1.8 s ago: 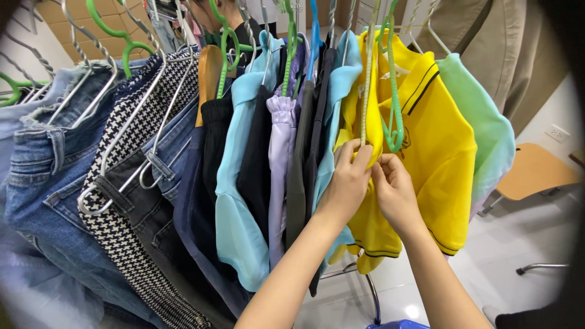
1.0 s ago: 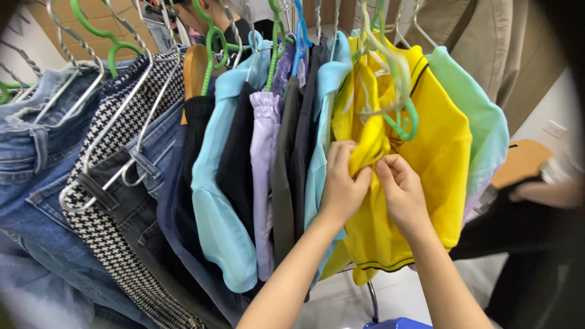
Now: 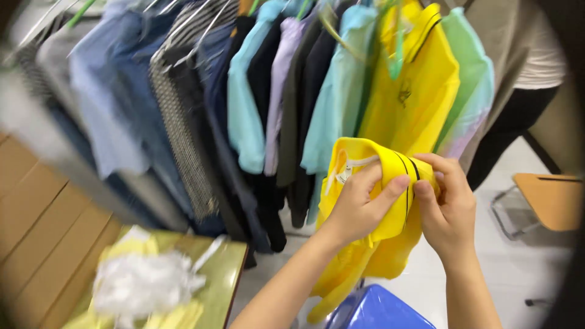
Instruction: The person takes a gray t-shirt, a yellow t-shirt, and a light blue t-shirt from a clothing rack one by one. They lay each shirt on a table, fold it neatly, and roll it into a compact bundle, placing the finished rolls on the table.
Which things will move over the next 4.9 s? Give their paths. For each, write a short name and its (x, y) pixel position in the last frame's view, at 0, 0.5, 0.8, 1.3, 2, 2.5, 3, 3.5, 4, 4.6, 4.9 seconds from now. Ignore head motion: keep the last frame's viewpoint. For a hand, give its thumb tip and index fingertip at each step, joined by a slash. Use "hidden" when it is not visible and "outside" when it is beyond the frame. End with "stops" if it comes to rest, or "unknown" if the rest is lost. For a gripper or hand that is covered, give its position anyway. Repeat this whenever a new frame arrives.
yellow polo shirt with black trim: (375, 215) outside outside outside outside outside outside outside outside outside outside
left hand: (403, 179)/(410, 170) outside/(287, 320) outside outside outside outside outside outside outside outside outside
right hand: (421, 179)/(419, 160) (354, 300)/(345, 307) outside outside outside outside outside outside outside outside outside

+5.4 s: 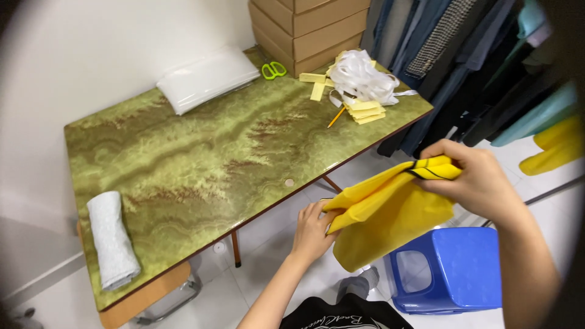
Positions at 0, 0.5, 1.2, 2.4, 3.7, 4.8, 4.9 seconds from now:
yellow polo shirt with black trim: (391, 212) (379, 204) (392, 197) (305, 203) (173, 150) (181, 166) (185, 166)
left hand: (342, 227)/(343, 212) (316, 202)/(314, 199) (325, 198)/(316, 201) (233, 257)/(209, 259) (97, 189)/(87, 199) (149, 175)/(135, 146) (167, 166)/(161, 140)
right hand: (421, 184)/(423, 163) (445, 172)/(443, 156) (463, 176)/(461, 156) (333, 147)/(321, 138) (155, 101)/(150, 102) (173, 136)/(176, 138) (177, 131)/(177, 137)

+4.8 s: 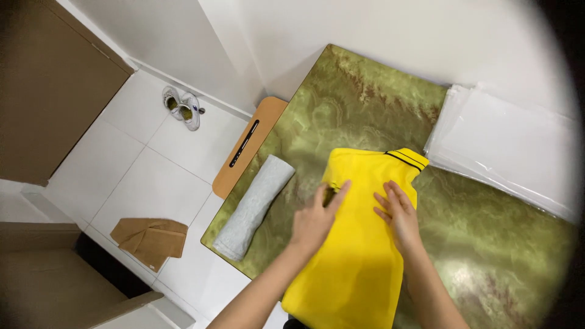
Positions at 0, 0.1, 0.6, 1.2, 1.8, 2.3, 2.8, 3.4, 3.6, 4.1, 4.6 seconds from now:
yellow polo shirt with black trim: (358, 236) (360, 241) (363, 239) (364, 239) (356, 255) (353, 271) (349, 281) (349, 285) (347, 290) (348, 292) (347, 281)
left hand: (326, 211)/(347, 182) (348, 225)/(375, 208) (350, 189)/(347, 177) (354, 171)/(360, 165) (355, 196)/(357, 183) (354, 220)/(354, 221) (348, 230)/(356, 212) (346, 223)/(351, 216) (339, 239)/(354, 225) (341, 244)/(353, 220) (338, 217)/(345, 210)
right hand: (391, 191)/(389, 183) (399, 192)/(392, 185) (419, 180)/(431, 183) (423, 193)/(421, 179) (390, 224)/(407, 194) (401, 237)/(397, 228) (394, 245)/(398, 237) (392, 247)/(393, 225) (398, 269)/(391, 239) (379, 266)/(388, 235) (385, 245)/(380, 218)

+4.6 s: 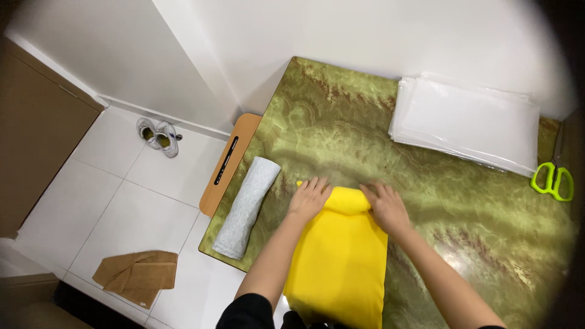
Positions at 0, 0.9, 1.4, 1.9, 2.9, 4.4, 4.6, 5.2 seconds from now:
yellow polo shirt with black trim: (340, 249) (338, 265) (339, 262) (341, 251) (338, 263) (332, 238) (331, 250) (313, 236)
left hand: (324, 194)/(328, 187) (324, 229)/(331, 203) (324, 226)/(327, 206) (324, 209)/(333, 197) (323, 244)/(326, 218) (313, 236)/(318, 223) (325, 275)/(324, 252) (307, 268)/(296, 228)
right hand: (367, 210)/(359, 187) (363, 241)/(360, 215) (370, 239)/(363, 210) (361, 225)/(367, 196) (343, 259)/(352, 230) (351, 249)/(345, 216) (342, 267)/(348, 238) (334, 238)/(331, 231)

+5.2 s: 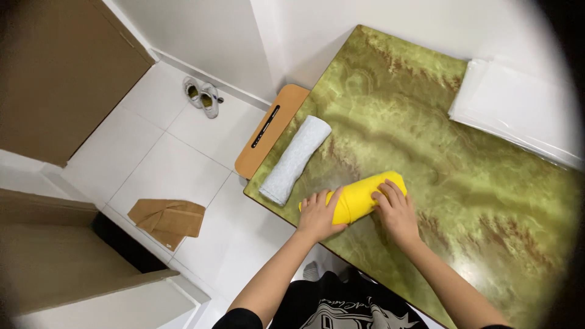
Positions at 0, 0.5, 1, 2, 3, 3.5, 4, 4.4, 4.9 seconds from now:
yellow polo shirt with black trim: (355, 198) (325, 167) (323, 168) hidden hidden hidden hidden hidden hidden
left hand: (345, 227)/(340, 188) (325, 197)/(317, 168) (322, 195)/(317, 164) outside unknown
right hand: (375, 205)/(374, 197) (362, 199)/(370, 175) (394, 242)/(402, 220) outside unknown

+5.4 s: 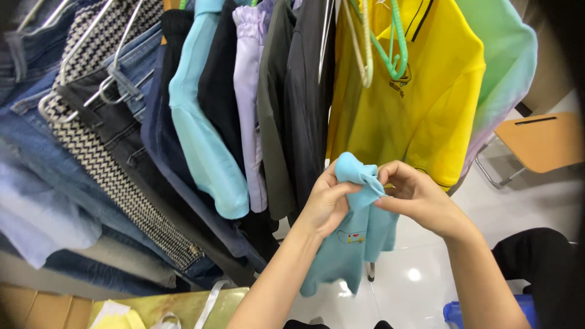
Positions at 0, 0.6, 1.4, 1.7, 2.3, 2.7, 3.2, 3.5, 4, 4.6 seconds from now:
light blue polo shirt: (352, 224) (364, 272) outside outside outside outside outside outside outside outside
left hand: (364, 185)/(357, 162) (361, 258)/(344, 261) outside outside outside outside outside outside outside outside
right hand: (374, 204)/(380, 186) (386, 259)/(388, 252) outside/(335, 324) outside (381, 258)/(389, 273) (391, 272)/(387, 272) (439, 290)/(426, 286) (442, 289)/(431, 288) (445, 311)/(435, 311) (387, 288)/(378, 287)

